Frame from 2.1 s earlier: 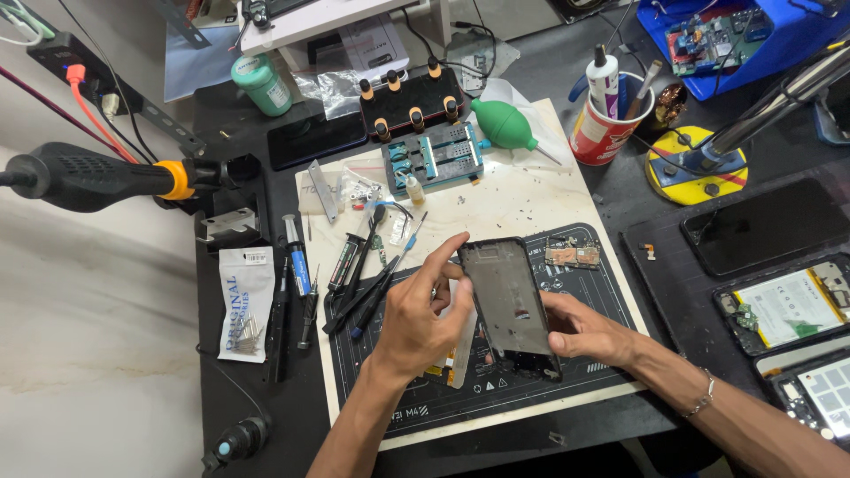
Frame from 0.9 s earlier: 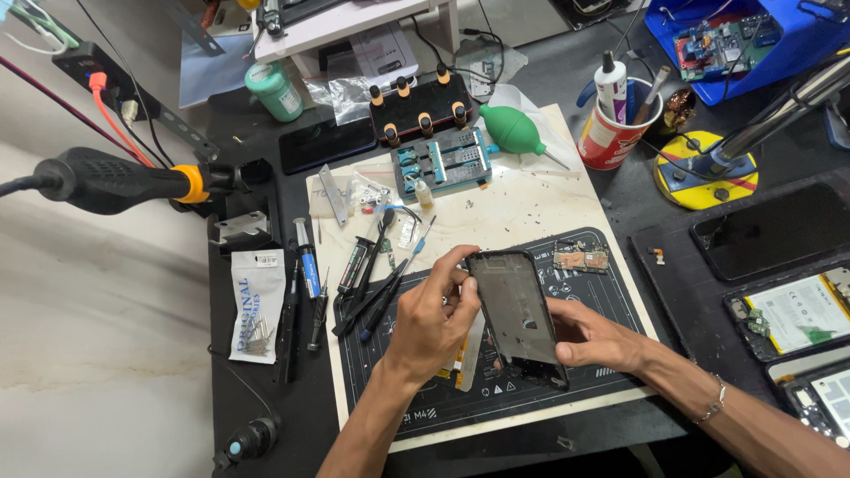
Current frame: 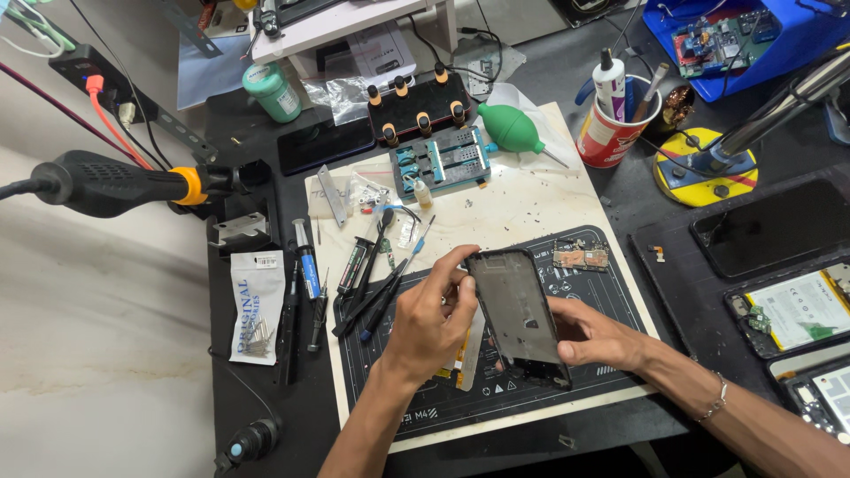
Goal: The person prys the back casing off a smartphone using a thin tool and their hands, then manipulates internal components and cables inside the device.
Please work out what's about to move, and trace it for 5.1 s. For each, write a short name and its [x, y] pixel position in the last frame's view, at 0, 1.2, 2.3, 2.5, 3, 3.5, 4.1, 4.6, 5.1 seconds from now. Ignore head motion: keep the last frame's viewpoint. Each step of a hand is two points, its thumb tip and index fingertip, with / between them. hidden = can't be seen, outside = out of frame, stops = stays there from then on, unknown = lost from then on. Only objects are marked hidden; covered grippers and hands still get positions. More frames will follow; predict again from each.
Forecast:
black phone frame with grey inner plate: [518, 316] [517, 313] [516, 318] [522, 322] [528, 330] stops
left hand: [469, 284]/[473, 245] [475, 293]/[472, 246] [468, 281]/[469, 253] [474, 291]/[475, 255] [483, 289]/[480, 263] stops
right hand: [566, 351]/[514, 315] [563, 351]/[512, 314] [564, 356]/[505, 318] [563, 348]/[510, 300] [559, 341]/[501, 292] [559, 333]/[503, 300] [558, 337]/[499, 313] [561, 337]/[498, 319] [562, 336]/[500, 321]

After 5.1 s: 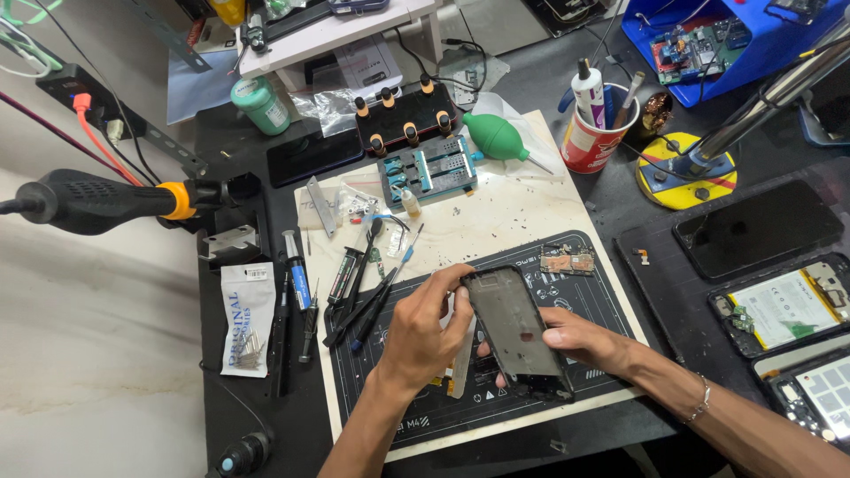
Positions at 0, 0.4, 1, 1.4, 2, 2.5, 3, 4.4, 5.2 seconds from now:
black phone frame with grey inner plate: [517, 331] [515, 334] [518, 325] [517, 329] [519, 323] [518, 329] [518, 331] [520, 319] [530, 315]
left hand: [467, 289]/[469, 268] [469, 296]/[467, 271] [460, 293]/[462, 260] [470, 304]/[464, 270] [460, 290]/[459, 270] [483, 303]/[479, 302] [471, 287]/[468, 285] [458, 280]/[459, 266] [449, 279]/[449, 276]
right hand: [549, 339]/[490, 326] [549, 344]/[489, 332] [556, 326]/[490, 315] [555, 336]/[490, 315] [558, 329]/[494, 297] [556, 338]/[495, 314] [557, 342]/[491, 316] [555, 316]/[492, 307] [557, 290]/[496, 317]

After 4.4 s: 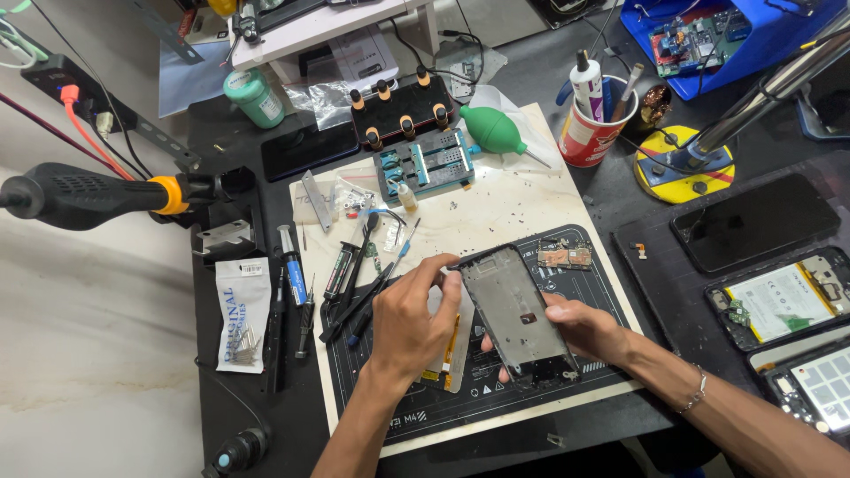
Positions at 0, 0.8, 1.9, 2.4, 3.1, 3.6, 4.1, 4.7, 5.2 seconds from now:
black phone frame with grey inner plate: [515, 313] [526, 309] [525, 276] [527, 280] [533, 276] [538, 276] [533, 277] stops
thin metal pry tool: hidden hidden hidden hidden hidden hidden hidden [443, 290] [419, 302]
left hand: [453, 275]/[454, 261] [444, 273]/[444, 271] [442, 271]/[444, 272] [445, 269]/[442, 275] [454, 288]/[452, 286] [461, 291]/[456, 291] [457, 286]/[450, 286] stops
right hand: [550, 309]/[487, 302] [552, 284]/[491, 311] [572, 261]/[506, 286] [510, 335]/[503, 308] [500, 322]/[503, 236] [496, 321]/[502, 240] [493, 319]/[501, 239] [495, 313]/[503, 236] [494, 322]/[500, 243]

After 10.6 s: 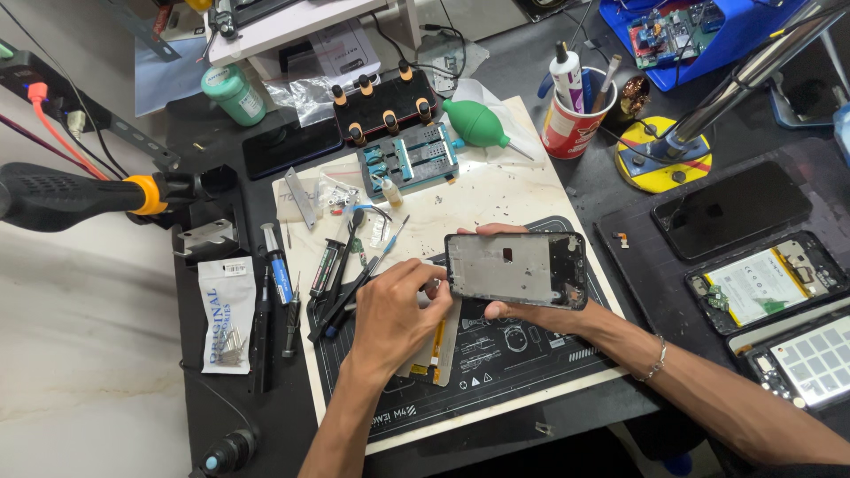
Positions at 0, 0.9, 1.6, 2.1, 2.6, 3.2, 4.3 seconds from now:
black phone frame with grey inner plate: [515, 270] [506, 286] [509, 284] [511, 281] [504, 291] stops
right hand: [484, 320]/[479, 233] [480, 333]/[473, 245] [481, 330]/[474, 243] [479, 328]/[476, 241] [480, 337]/[473, 250] stops

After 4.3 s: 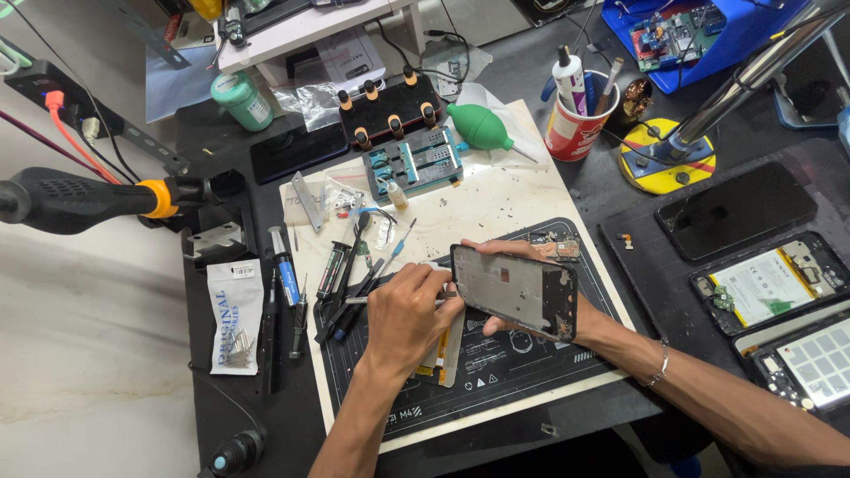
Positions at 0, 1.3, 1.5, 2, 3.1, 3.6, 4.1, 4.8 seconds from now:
black phone frame with grey inner plate: [514, 292] [524, 278] stops
slim blue-handled tool: [390, 259] [390, 259] [390, 259] [421, 253] stops
left hand: [454, 294]/[446, 282] [449, 286]/[448, 276] [451, 285]/[448, 280] [449, 284]/[444, 280] stops
right hand: [486, 338]/[480, 253] [491, 324]/[489, 240] stops

